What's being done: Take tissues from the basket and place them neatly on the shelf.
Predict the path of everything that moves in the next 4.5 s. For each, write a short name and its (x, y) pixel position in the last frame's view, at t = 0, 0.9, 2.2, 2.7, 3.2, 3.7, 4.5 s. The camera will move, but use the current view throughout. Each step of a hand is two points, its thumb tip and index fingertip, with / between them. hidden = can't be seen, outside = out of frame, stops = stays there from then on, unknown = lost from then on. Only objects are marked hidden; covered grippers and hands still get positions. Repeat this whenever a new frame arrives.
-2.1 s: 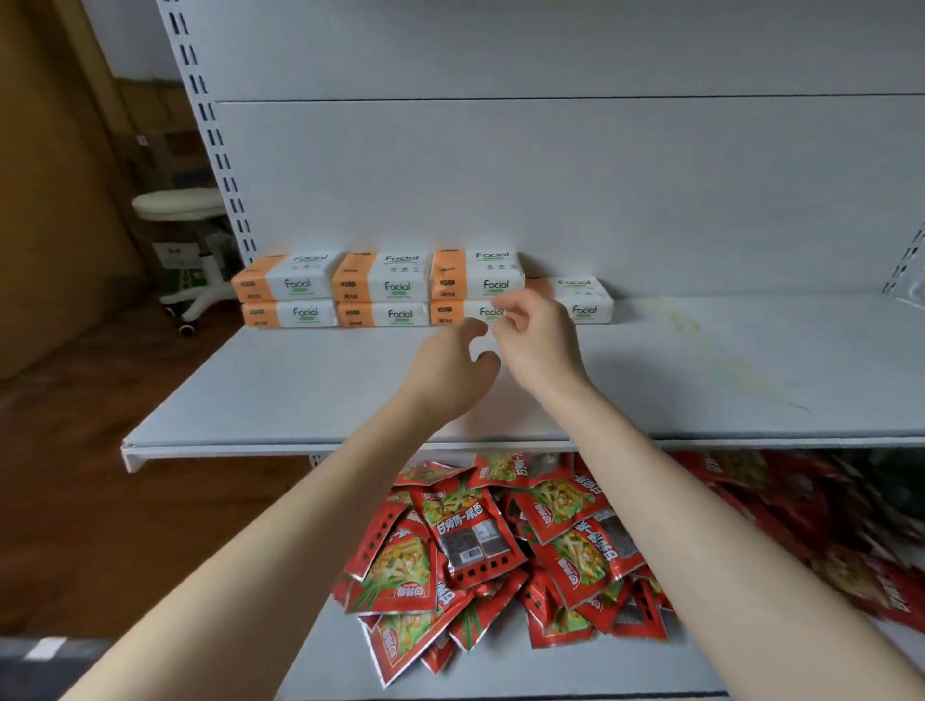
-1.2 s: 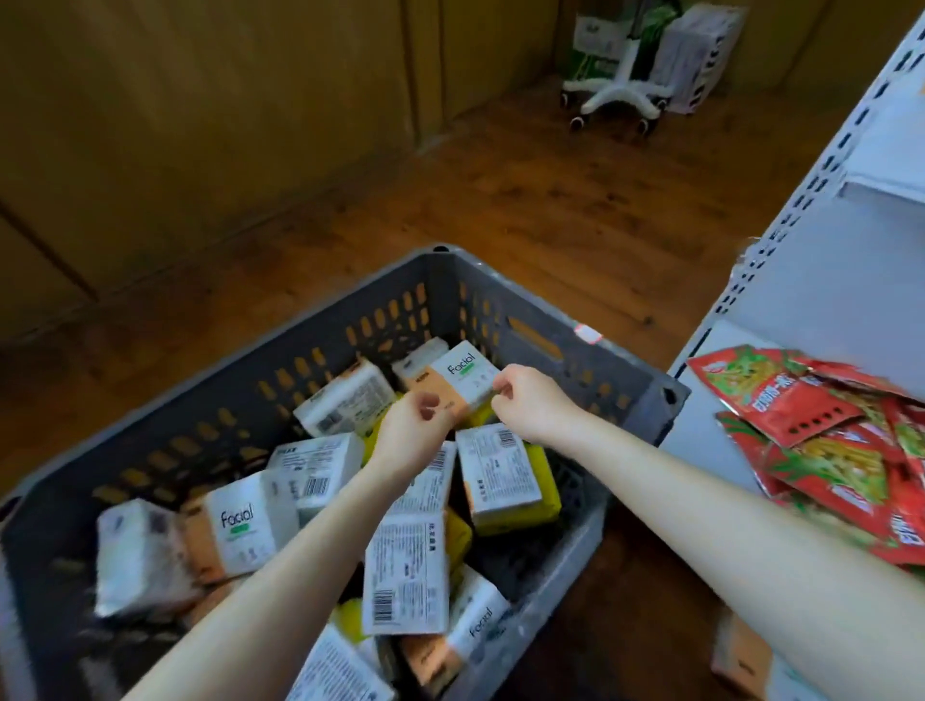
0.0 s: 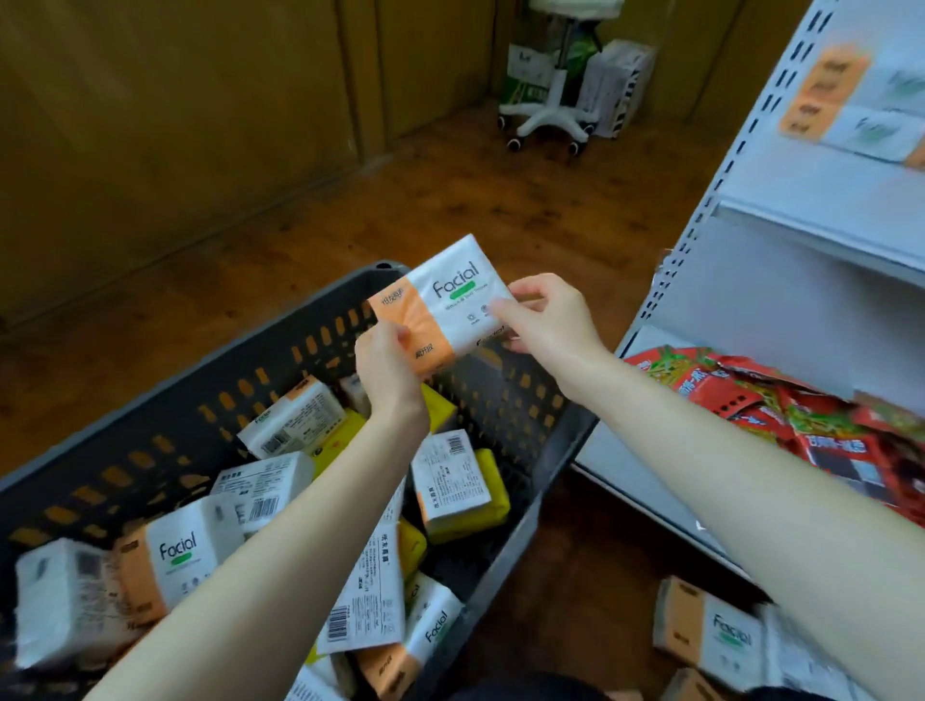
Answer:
orange and white tissue pack: (441, 304) outside outside outside hidden hidden hidden
orange and white tissue pack: (393, 502) (393, 502) (393, 502) (393, 502) (393, 502) (393, 502) (400, 439)
left hand: (401, 331)/(400, 322) outside outside outside (759, 244)/(749, 212) (364, 464)/(348, 449) (417, 410)/(387, 397)
right hand: (490, 298)/(502, 288) outside outside outside (772, 231)/(776, 204) (389, 436)/(395, 434) (388, 377)/(414, 405)

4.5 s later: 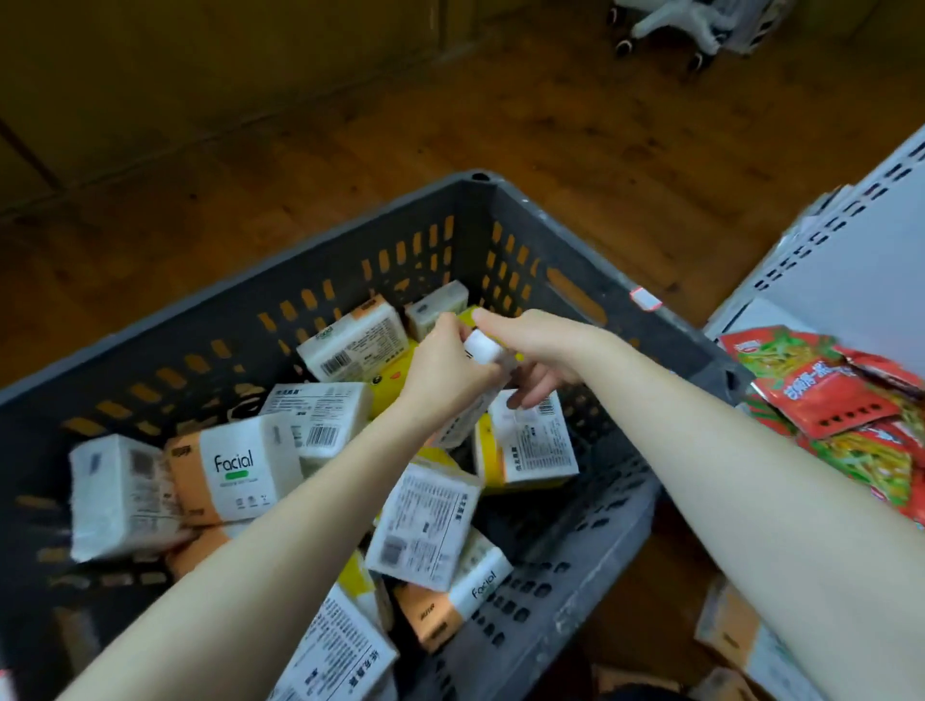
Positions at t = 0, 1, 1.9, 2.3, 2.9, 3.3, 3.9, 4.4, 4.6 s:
orange and white tissue pack: (474, 387) outside hidden outside outside outside outside hidden hidden
left hand: (502, 360)/(470, 338) outside unknown
right hand: (472, 314)/(490, 350) outside unknown

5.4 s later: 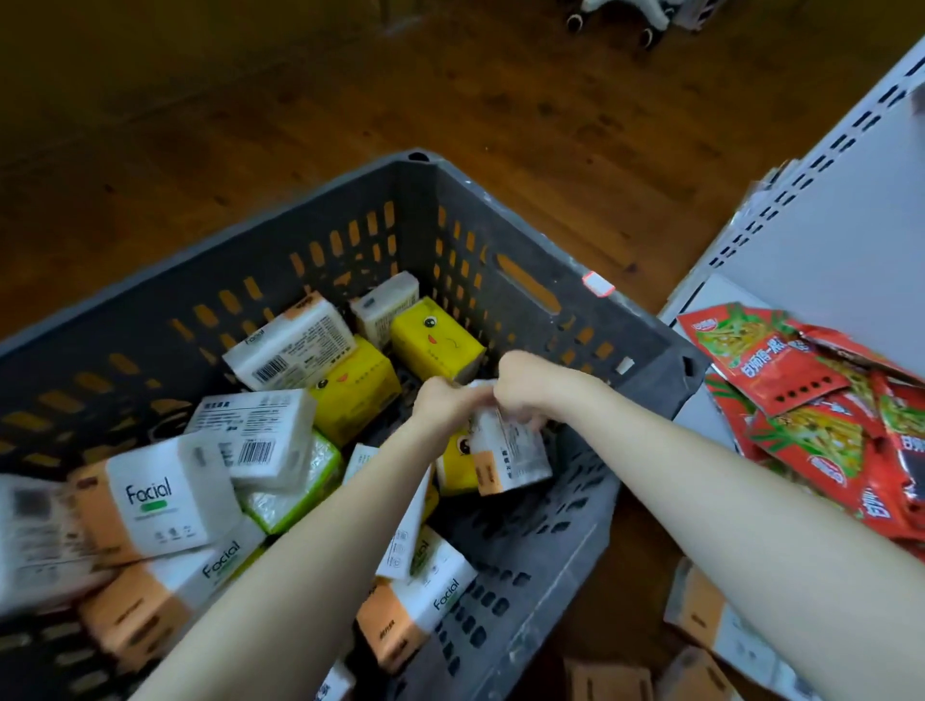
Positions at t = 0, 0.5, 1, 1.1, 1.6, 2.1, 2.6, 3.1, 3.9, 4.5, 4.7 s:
orange and white tissue pack: (506, 445) (598, 247) outside outside outside outside outside outside stops
orange and white tissue pack: (400, 517) (400, 517) (400, 517) (400, 517) (400, 517) (400, 517) (400, 517) (400, 517) (400, 517) (378, 520) (375, 534)
left hand: (505, 389)/(472, 401) (554, 195)/(601, 205) outside outside unknown
right hand: (509, 395)/(501, 399) (601, 202)/(603, 224) outside unknown

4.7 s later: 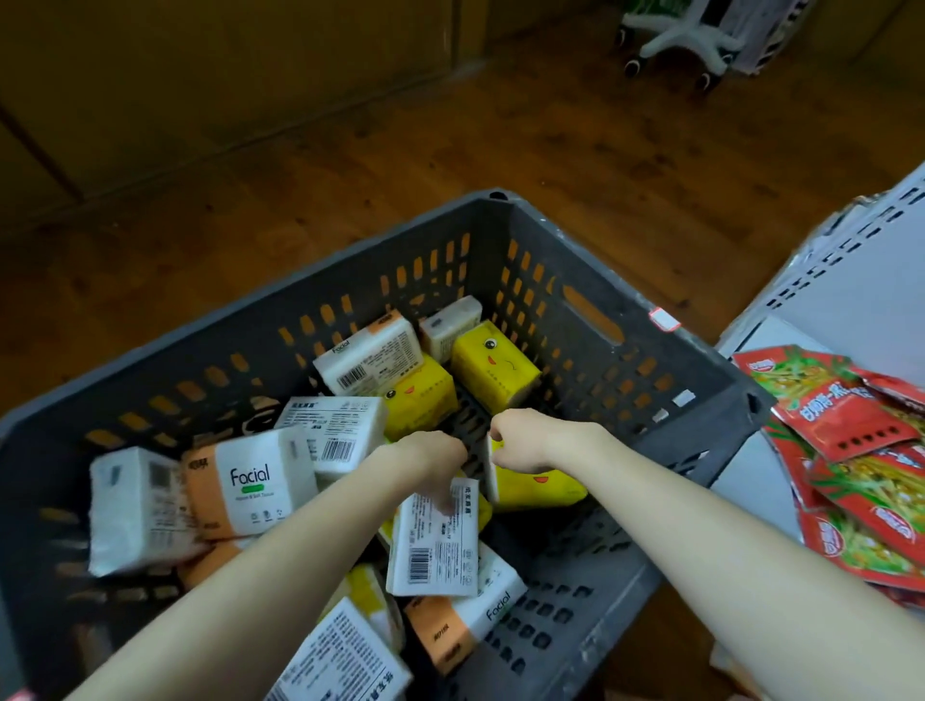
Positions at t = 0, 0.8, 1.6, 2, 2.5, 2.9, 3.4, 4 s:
orange and white tissue pack: (435, 538) (685, 303) outside outside outside outside outside outside
left hand: (454, 512)/(444, 472) (554, 285)/(603, 230) outside outside outside outside (838, 138)/(839, 127) (366, 358)/(348, 339)
right hand: (501, 447)/(503, 437) (689, 299)/(660, 304) outside outside outside outside outside/(914, 123) (407, 336)/(416, 319)

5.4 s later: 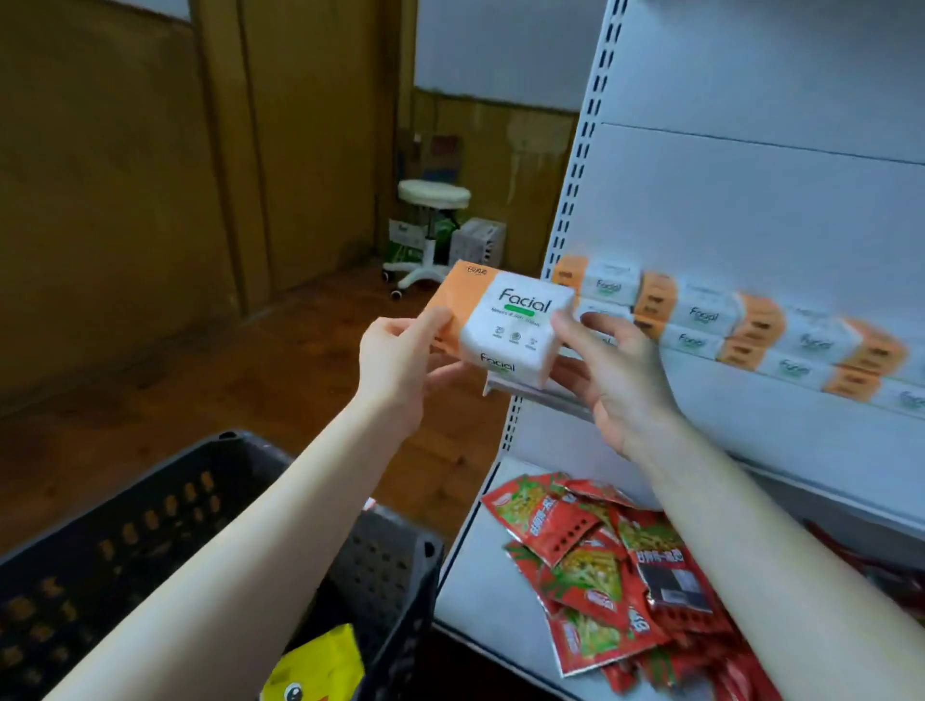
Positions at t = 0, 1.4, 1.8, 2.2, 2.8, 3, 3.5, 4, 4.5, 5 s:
orange and white tissue pack: (499, 318) (591, 300) stops
orange and white tissue pack: outside outside outside outside outside outside outside (104, 652) (342, 392) (732, 360)
left hand: (448, 309)/(438, 320) (536, 270)/(564, 290) (530, 267)/(558, 287) (493, 293)/(518, 306) (27, 654)/(24, 651) outside outside (78, 620)/(99, 575) (298, 419)/(297, 427) (717, 385)/(676, 359)
right hand: (548, 316)/(563, 315) (641, 290)/(615, 302) (647, 291)/(619, 303) (639, 323)/(627, 318) (106, 635)/(121, 643) outside outside (89, 601)/(144, 539) (402, 366)/(410, 366) (786, 359)/(798, 405)

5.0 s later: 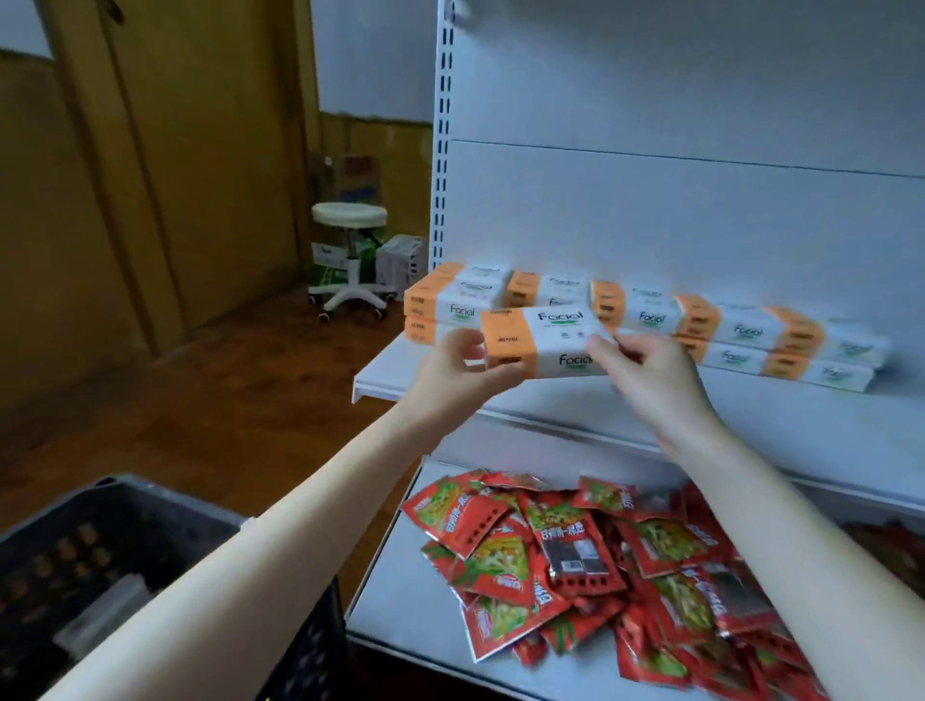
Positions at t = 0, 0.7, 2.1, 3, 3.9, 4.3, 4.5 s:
orange and white tissue pack: outside outside outside outside (189, 423) (517, 290) (569, 278)
left hand: (530, 365)/(506, 346) (510, 353)/(507, 361) (185, 530)/(203, 517) outside (239, 456)/(217, 432) (488, 313)/(457, 297) (523, 289)/(507, 260)
right hand: (585, 335)/(597, 373) (587, 359)/(581, 341) (179, 532)/(165, 523) outside (293, 371)/(300, 368) (562, 300)/(566, 285) (593, 299)/(602, 281)

